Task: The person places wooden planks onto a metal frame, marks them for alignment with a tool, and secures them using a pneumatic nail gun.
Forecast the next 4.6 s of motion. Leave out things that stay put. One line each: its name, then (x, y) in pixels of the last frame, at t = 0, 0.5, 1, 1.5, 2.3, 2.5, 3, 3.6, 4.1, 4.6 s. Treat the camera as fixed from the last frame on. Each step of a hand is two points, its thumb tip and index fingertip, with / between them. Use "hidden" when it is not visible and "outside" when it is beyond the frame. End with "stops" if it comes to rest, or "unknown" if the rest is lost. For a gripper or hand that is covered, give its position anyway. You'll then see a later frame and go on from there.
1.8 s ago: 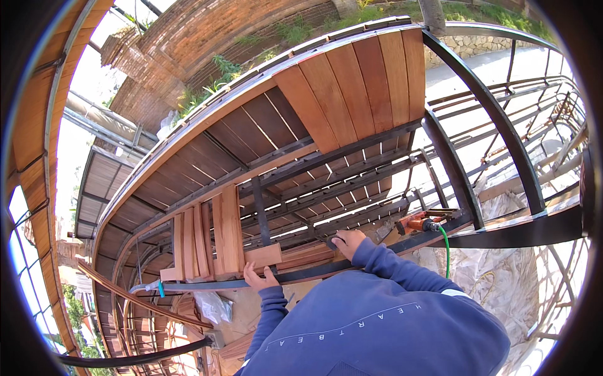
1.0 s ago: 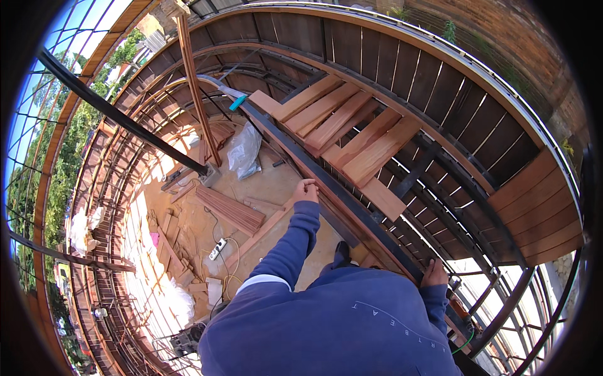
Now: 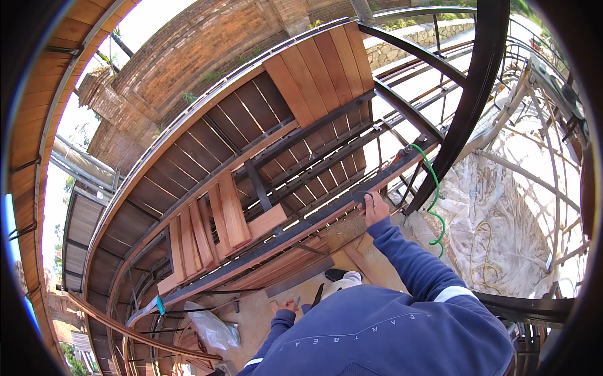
metal try square with teal handle: (149, 307) (149, 307) (149, 307) (148, 307) (132, 302) (155, 221) (275, 104) (281, 108) (278, 104) (279, 103)
small flat black piece: (362, 197) (407, 292) (385, 289) (358, 284) (373, 180) (366, 166) (364, 172) stops
left hand: (294, 303)/(292, 300) (295, 328)/(295, 326) (232, 318)/(231, 318) (168, 301)/(161, 306) (150, 289)/(149, 299) (187, 222)/(182, 227) (294, 135)/(287, 134) (296, 137)/(291, 138) stops
right hand: (368, 196)/(365, 200) (409, 288)/(410, 290) (407, 282)/(407, 284) (358, 281)/(359, 283) (379, 185)/(379, 185) (369, 166)/(371, 166) (367, 173)/(369, 172) (367, 174)/(370, 174) stops

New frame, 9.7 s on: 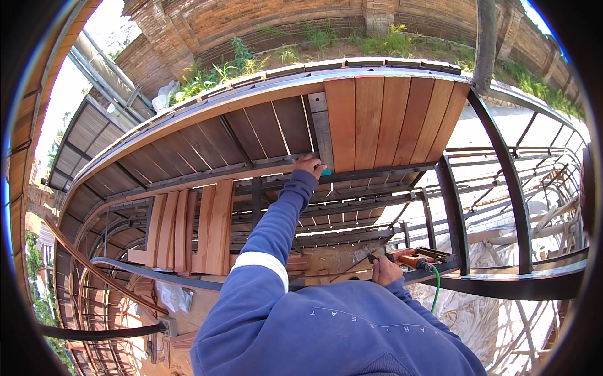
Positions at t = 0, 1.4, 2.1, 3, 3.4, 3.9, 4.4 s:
metal try square with teal handle: (321, 132) (226, 200) (168, 237) (164, 242) stops
short light brown wooden plank: (220, 227) (220, 227) (220, 227) (220, 227) (220, 224) (220, 215) (241, 159)
small flat black piece: (372, 259) (380, 251) (385, 252) (232, 287) (224, 290) (229, 286) (233, 277)
left hand: (325, 167)/(319, 166) (258, 226)/(253, 229) (181, 248)/(178, 250) (227, 283)/(230, 277) (219, 286)/(218, 280) (223, 281)/(223, 276) (227, 270)/(228, 266)
right hand: (375, 262)/(379, 261) (383, 254)/(385, 256) (391, 247)/(393, 252) (227, 277)/(232, 269) (214, 256)/(221, 231) (229, 238)/(233, 219) (260, 208)/(278, 168)

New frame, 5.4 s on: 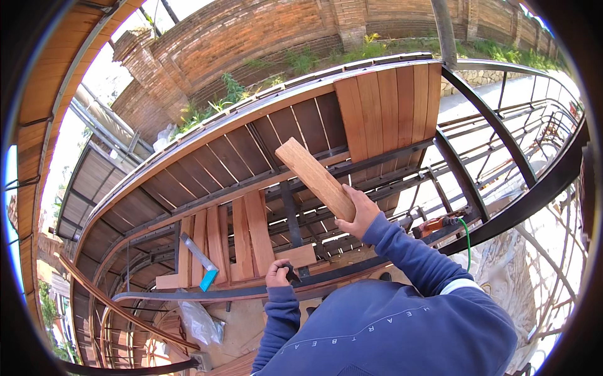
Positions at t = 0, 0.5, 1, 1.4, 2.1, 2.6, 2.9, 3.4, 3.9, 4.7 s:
short light brown wooden plank: (318, 180) (261, 242) (243, 199) stops
orange pneumatic nail gun: (434, 226) (434, 226) (434, 226) (438, 220) (430, 214) (446, 142) (415, 101) (392, 95) (403, 100) (369, 113)
small flat black piece: (291, 274) (291, 297) (306, 187) (319, 85) (329, 84) (311, 73) (288, 79) stops
left hand: (285, 269)/(288, 261) (281, 285)/(288, 288) (289, 232)/(293, 232) (326, 86)/(319, 79) (341, 85)/(335, 83) (325, 69)/(321, 73) (296, 71)/(290, 80) stops
right hand: (339, 221)/(348, 184) (271, 254)/(270, 240) (382, 229)/(383, 214) (429, 231)/(429, 227) (429, 223)/(428, 216) (443, 164)/(443, 155) (416, 123)/(411, 109) (394, 114)/(391, 106) (398, 119)/(395, 104) (370, 140)/(370, 122)

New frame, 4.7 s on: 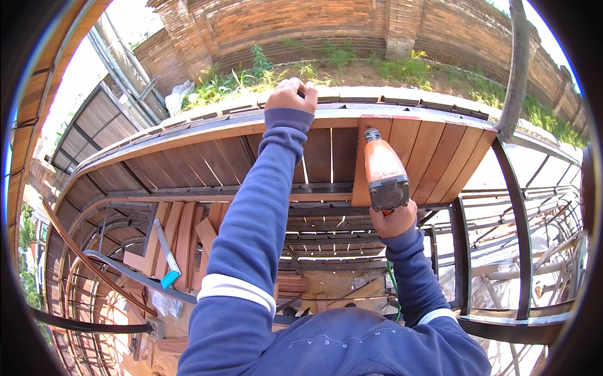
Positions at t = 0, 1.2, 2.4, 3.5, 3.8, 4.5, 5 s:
orange pneumatic nail gun: (385, 174) (424, 176) (425, 178) (432, 175) (432, 175) (454, 176) (453, 176)
left hand: (311, 84)/(302, 91) (313, 91)/(303, 95) (322, 97)/(310, 100) stops
right hand: (375, 203)/(382, 181) (404, 202)/(407, 195) (402, 201)/(405, 197) (410, 198)/(412, 194) (409, 197)/(412, 193) (431, 195)/(431, 195) (431, 193)/(431, 193)

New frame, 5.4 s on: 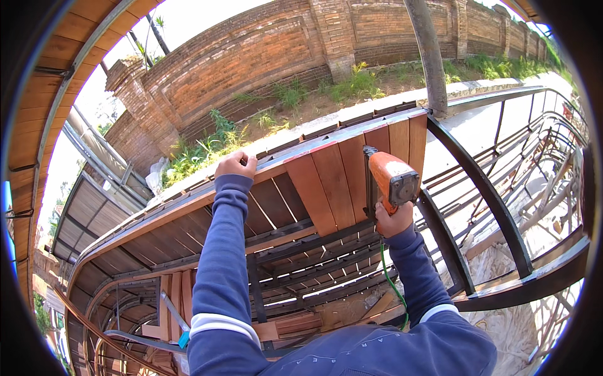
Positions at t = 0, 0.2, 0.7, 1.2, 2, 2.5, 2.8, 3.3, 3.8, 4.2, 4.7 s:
orange pneumatic nail gun: (391, 180) (404, 175) (398, 175) (412, 175) (423, 171) (433, 162) (446, 171) (457, 267) (398, 286) (355, 253) (354, 250)
small flat black piece: (244, 160) (243, 161) (242, 161) (240, 161) (239, 162) (240, 163) (238, 159) (298, 204) (311, 243) (325, 332) (324, 332)
left hand: (252, 156)/(246, 160) (252, 156)/(246, 162) (251, 157)/(245, 163) (249, 157)/(242, 162) (249, 157)/(242, 164) (249, 158)/(242, 163) (249, 155)/(243, 159) (306, 204)/(299, 199) (319, 238)/(315, 236) (332, 328)/(326, 324) (330, 327)/(325, 326)
right hand: (379, 204)/(380, 206) (392, 197)/(392, 200) (387, 198)/(387, 199) (399, 198)/(399, 199) (411, 189)/(411, 191) (422, 178)/(420, 182) (436, 188)/(437, 185) (446, 297)/(451, 291) (404, 299)/(407, 271) (368, 263)/(357, 245) (367, 256)/(360, 241)

